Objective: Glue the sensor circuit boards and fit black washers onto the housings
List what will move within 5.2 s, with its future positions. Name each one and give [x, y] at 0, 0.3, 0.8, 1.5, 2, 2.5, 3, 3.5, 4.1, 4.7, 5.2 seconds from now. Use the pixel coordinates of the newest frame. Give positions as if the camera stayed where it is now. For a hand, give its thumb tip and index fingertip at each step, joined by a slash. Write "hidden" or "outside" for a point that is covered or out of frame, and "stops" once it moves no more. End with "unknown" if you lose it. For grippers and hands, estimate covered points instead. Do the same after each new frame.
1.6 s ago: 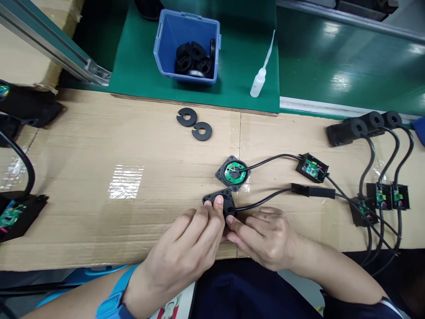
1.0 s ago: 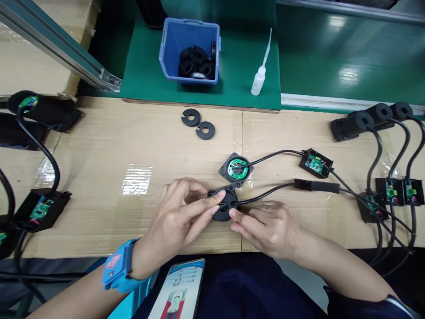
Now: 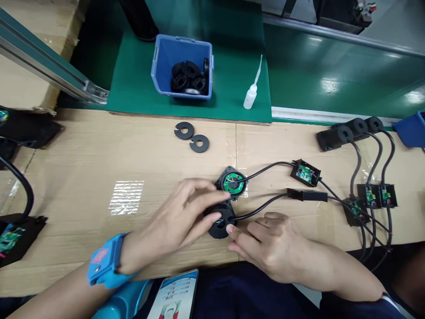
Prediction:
black sensor housing with cable and driver box: [232, 183] [230, 184] [225, 186] stops
black slotted washer: [199, 144] [199, 144] [199, 144] [199, 144] [197, 143] [185, 162] [222, 180] [228, 182] [227, 183] [226, 182] [227, 179]
left hand: [214, 211]/[229, 193] [226, 194]/[241, 170] [222, 194]/[232, 183] [222, 198]/[218, 156] [200, 153]/[196, 144] [194, 170]/[187, 167] [223, 195]/[227, 169] [229, 198]/[237, 172] [226, 198]/[237, 172] [228, 199]/[233, 171] [229, 194]/[231, 171]
right hand: [233, 247]/[231, 230] [234, 241]/[232, 229] [233, 235]/[233, 230] [233, 238]/[229, 231] [232, 236]/[228, 230] [233, 236]/[231, 231] [234, 235]/[232, 230] [235, 232]/[233, 228] [253, 181]/[252, 167] [248, 185]/[250, 189] [236, 204]/[238, 182]

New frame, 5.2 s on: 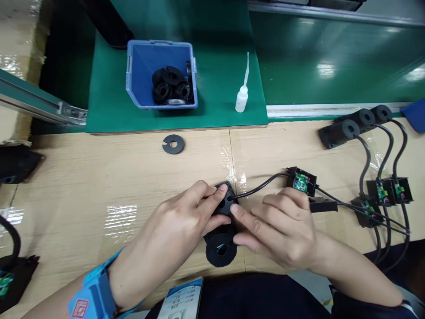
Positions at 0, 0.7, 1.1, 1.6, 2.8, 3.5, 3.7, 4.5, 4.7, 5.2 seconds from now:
black sensor housing with cable and driver box: [220, 247] [220, 247] [220, 247] [220, 247] [217, 249] [225, 237] [225, 235] [218, 246] stops
black sensor housing with cable and driver box: [224, 200] [222, 201] [223, 201] [223, 204] [214, 208] [217, 205] [218, 203] [218, 205] [219, 205] [220, 202]
black slotted washer: [224, 201] [222, 204] [227, 206] [227, 210] [210, 217] [218, 209] [218, 208] [217, 207] [217, 208] [218, 200]
left hand: [228, 218]/[228, 189] [228, 190]/[235, 180] [221, 196]/[232, 194] [223, 197]/[239, 189] [208, 234]/[215, 204] [226, 254]/[222, 268] [236, 272]/[227, 264] [216, 206]/[231, 191] [216, 206]/[229, 192] [217, 203]/[230, 176]
right hand: [237, 230]/[236, 206] [236, 218]/[231, 205] [238, 217]/[234, 204] [236, 240]/[228, 215] [227, 258]/[230, 214] [227, 259]/[227, 210] [227, 261]/[227, 213] [223, 262]/[227, 212] stops

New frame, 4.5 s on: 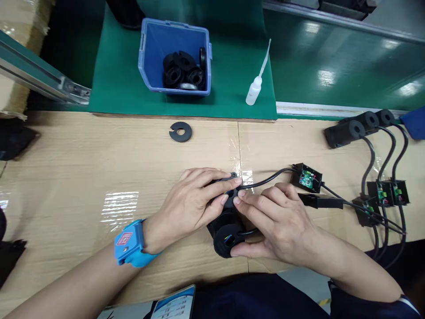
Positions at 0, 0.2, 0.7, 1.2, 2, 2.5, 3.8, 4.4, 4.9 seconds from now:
black sensor housing with cable and driver box: [226, 235] [227, 235] [229, 234] [229, 233] [232, 236] [238, 232] [233, 225] [233, 234] [228, 232]
black sensor housing with cable and driver box: [227, 194] [228, 194] [231, 188] [231, 192] [235, 191] [235, 190] [238, 190] [237, 190] [228, 190]
black slotted washer: [228, 195] [228, 196] [230, 188] [232, 191] [234, 192] [233, 192] [234, 191] [236, 191] [228, 190]
left hand: [225, 195]/[241, 181] [225, 195]/[240, 181] [226, 192]/[241, 166] [242, 179]/[245, 186] [232, 206]/[230, 198] [233, 206]/[230, 198] [223, 242]/[240, 242] [223, 203]/[246, 193] [228, 236]/[230, 195]
right hand: [231, 251]/[236, 202] [232, 253]/[236, 203] [231, 251]/[235, 202] [230, 252]/[235, 203] [235, 248]/[238, 204] [252, 228]/[257, 206] [266, 245]/[271, 217] [279, 194]/[281, 194] [286, 223]/[287, 162]

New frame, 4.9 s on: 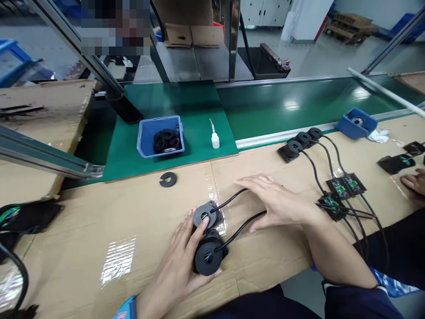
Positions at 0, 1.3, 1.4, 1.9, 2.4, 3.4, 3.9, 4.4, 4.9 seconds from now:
black sensor housing with cable and driver box: [209, 254] [267, 166] [264, 168] [267, 166] stops
black sensor housing with cable and driver box: [207, 217] [278, 153] stops
black slotted washer: [205, 217] [280, 150] stops
left hand: [213, 261]/[204, 220] [273, 169]/[279, 146] [287, 177]/[292, 170] [321, 228]/[316, 211] [327, 234]/[319, 209] [288, 255]/[291, 240] [312, 244]/[310, 232] [338, 237]/[321, 211] [333, 239]/[317, 214]
right hand: [250, 232]/[236, 184] [351, 238]/[337, 226] [345, 233]/[337, 222] [334, 229]/[329, 216] [338, 231]/[330, 207] [330, 218]/[323, 215] [316, 223]/[319, 201] [316, 223]/[315, 204] [323, 218]/[315, 206]

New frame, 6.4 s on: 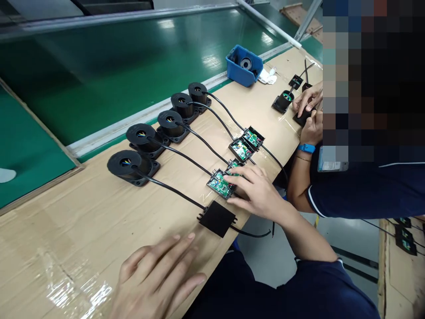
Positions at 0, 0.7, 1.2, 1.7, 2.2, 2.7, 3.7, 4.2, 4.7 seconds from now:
black sensor housing with cable and driver box: [132, 167] [129, 170] [128, 170] [125, 171] [135, 168] stops
left hand: [201, 270]/[200, 250] [186, 291]/[193, 272] [186, 284]/[185, 257] [207, 231]/[211, 230] outside/[183, 248] unknown
right hand: [227, 201]/[226, 181] [216, 243]/[226, 216] [232, 217]/[222, 204] [225, 227]/[216, 211] [215, 227]/[223, 193] unknown

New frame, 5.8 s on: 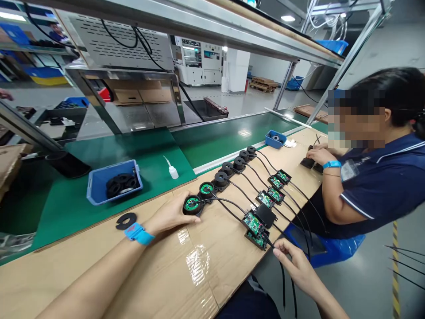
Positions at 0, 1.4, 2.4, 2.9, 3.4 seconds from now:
black sensor housing with exposed green board and driver box: [193, 206] [194, 207] [221, 184] [228, 177] [193, 215]
black sensor housing with exposed green board and driver box: [207, 191] [208, 192] [229, 174] [237, 167] [237, 167]
left hand: [200, 218]/[200, 196] [197, 222]/[197, 189] [225, 199]/[223, 172] [226, 190]/[225, 180] outside
right hand: [275, 249]/[275, 252] [276, 245]/[285, 227] [301, 214]/[303, 196] [296, 229]/[301, 207] unknown

